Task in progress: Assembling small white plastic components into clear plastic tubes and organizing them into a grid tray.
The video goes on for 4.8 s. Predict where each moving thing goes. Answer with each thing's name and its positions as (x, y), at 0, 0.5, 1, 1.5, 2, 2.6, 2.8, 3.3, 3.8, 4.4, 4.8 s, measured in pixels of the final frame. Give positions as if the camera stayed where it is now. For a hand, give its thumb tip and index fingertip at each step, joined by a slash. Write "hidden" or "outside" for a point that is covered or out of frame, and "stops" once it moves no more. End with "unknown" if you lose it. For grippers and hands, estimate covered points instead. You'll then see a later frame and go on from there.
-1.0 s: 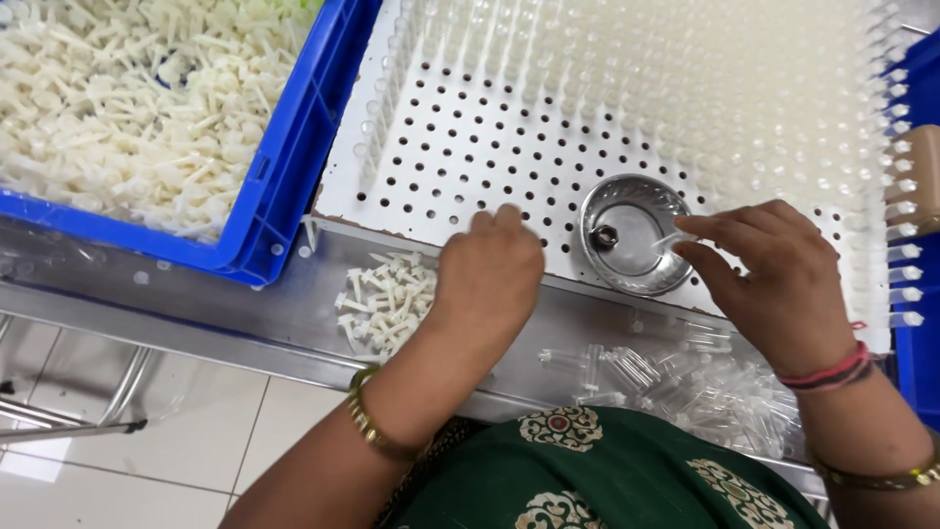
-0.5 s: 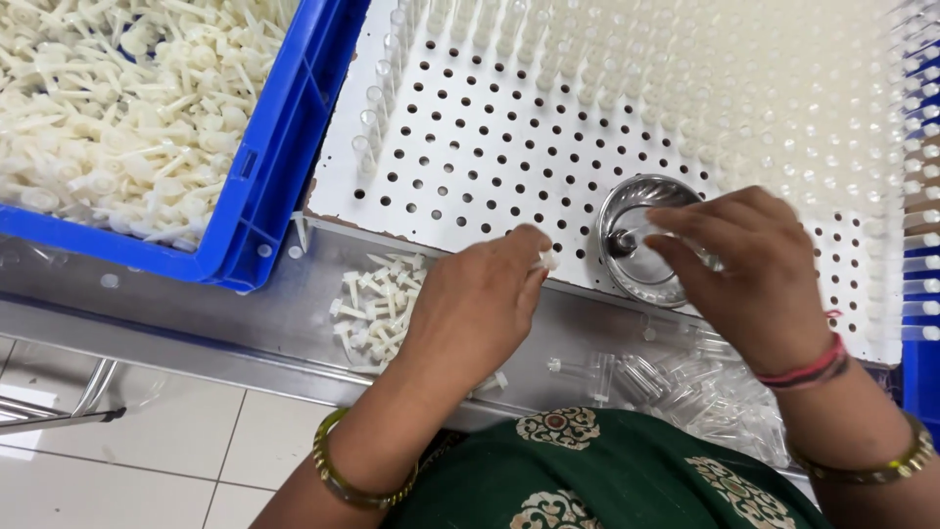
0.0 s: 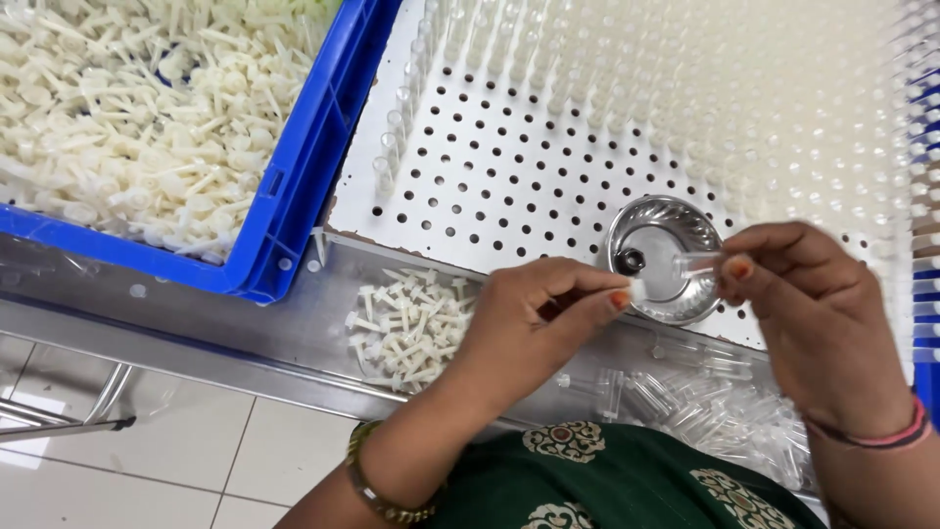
clear plastic tube: (699, 264) (705, 299) (728, 110) (694, 112) hidden hidden hidden hidden hidden hidden hidden
white plastic nozzle: (634, 291) (680, 298) hidden hidden hidden hidden hidden hidden hidden hidden hidden
clear plastic tube: hidden hidden hidden hidden hidden hidden hidden (744, 379) (684, 265) (663, 252) (683, 312)
white plastic nozzle: hidden hidden hidden hidden hidden hidden (526, 346) (501, 279) (583, 322) (585, 308) (651, 318)
left hand: (618, 302)/(626, 287) (656, 314)/(683, 289) (578, 241)/(571, 183) (561, 255)/(552, 204) (484, 323)/(488, 308) (504, 384)/(502, 359) (523, 359)/(521, 341) (501, 286)/(517, 268) (573, 337)/(571, 321) (573, 322)/(578, 311) (633, 333)/(640, 322)
right hand: (741, 272)/(733, 258) (742, 298)/(714, 280) (704, 111)/(734, 101) (677, 115)/(698, 106) (731, 393)/(709, 366) (691, 403)/(690, 372) (714, 407)/(720, 377) (759, 398)/(753, 376) (699, 274)/(694, 253) (682, 261)/(679, 236) (720, 314)/(701, 291)

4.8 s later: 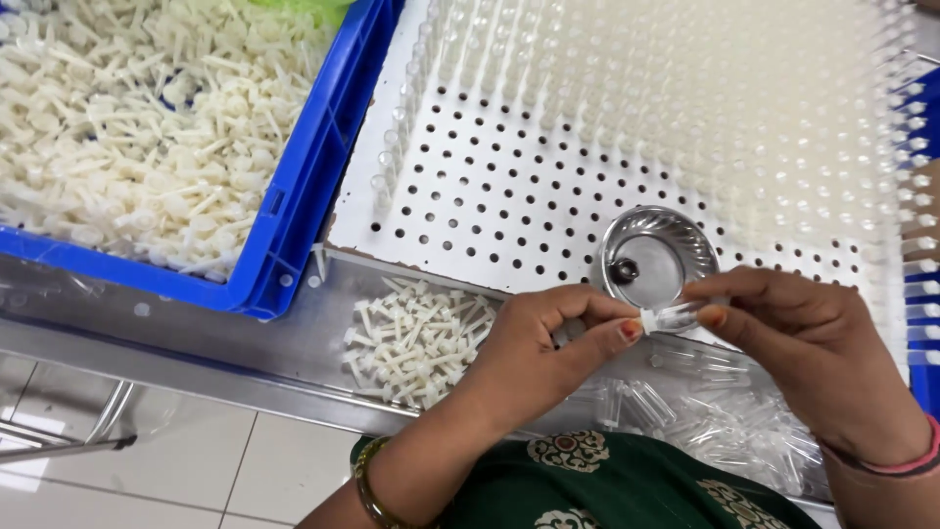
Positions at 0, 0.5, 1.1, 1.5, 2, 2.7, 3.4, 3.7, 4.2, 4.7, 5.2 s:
clear plastic tube: (679, 316) (657, 303) hidden hidden hidden hidden hidden hidden hidden hidden hidden
white plastic nozzle: (646, 320) (632, 303) hidden hidden hidden hidden hidden hidden hidden hidden hidden
clear plastic tube: hidden hidden hidden hidden hidden (743, 316) (666, 265) (687, 267) (676, 315) (672, 311) (638, 276)
white plastic nozzle: hidden hidden (510, 284) (541, 307) (523, 240) (525, 265) (588, 305) (603, 305) (646, 315) (640, 317) (608, 285)
left hand: (629, 336)/(635, 325) (618, 319)/(614, 295) (515, 292)/(517, 271) (533, 293)/(551, 292) (532, 247)/(510, 227) (531, 267)/(528, 263) (566, 307)/(578, 300) (582, 315)/(599, 308) (632, 331)/(637, 313) (622, 322)/(628, 308) (598, 300)/(592, 258)
right hand: (715, 317)/(696, 294) (691, 296)/(670, 282) (649, 150)/(674, 123) (762, 372)/(768, 356) (703, 380)/(693, 362) (728, 337)/(734, 308) (681, 276)/(676, 250) (713, 281)/(712, 259) (728, 316)/(698, 299) (718, 310)/(688, 292) (679, 253)/(652, 249)

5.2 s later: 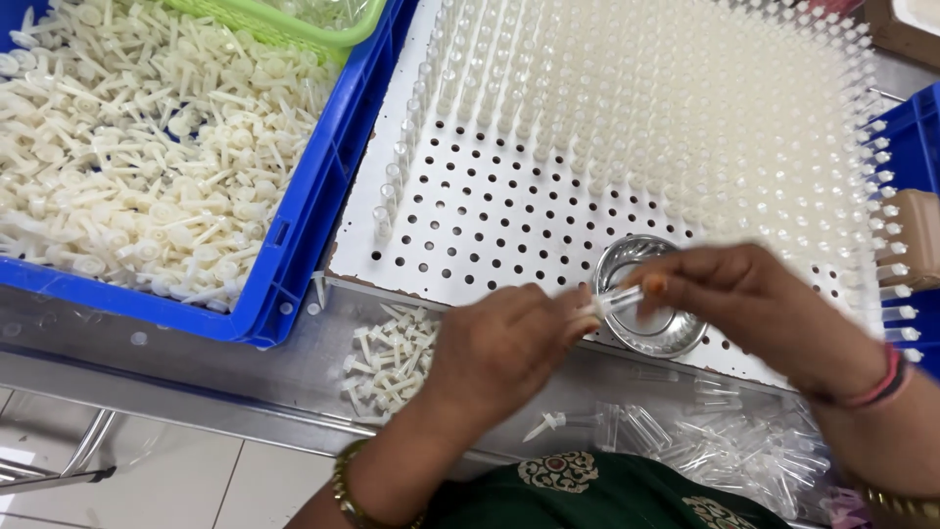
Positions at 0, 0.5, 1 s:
left hand: (585, 322)/(577, 282) (493, 309)/(506, 319) (578, 456)/(604, 442)
right hand: (661, 275)/(634, 271) (592, 154)/(608, 136) (718, 414)/(722, 394)

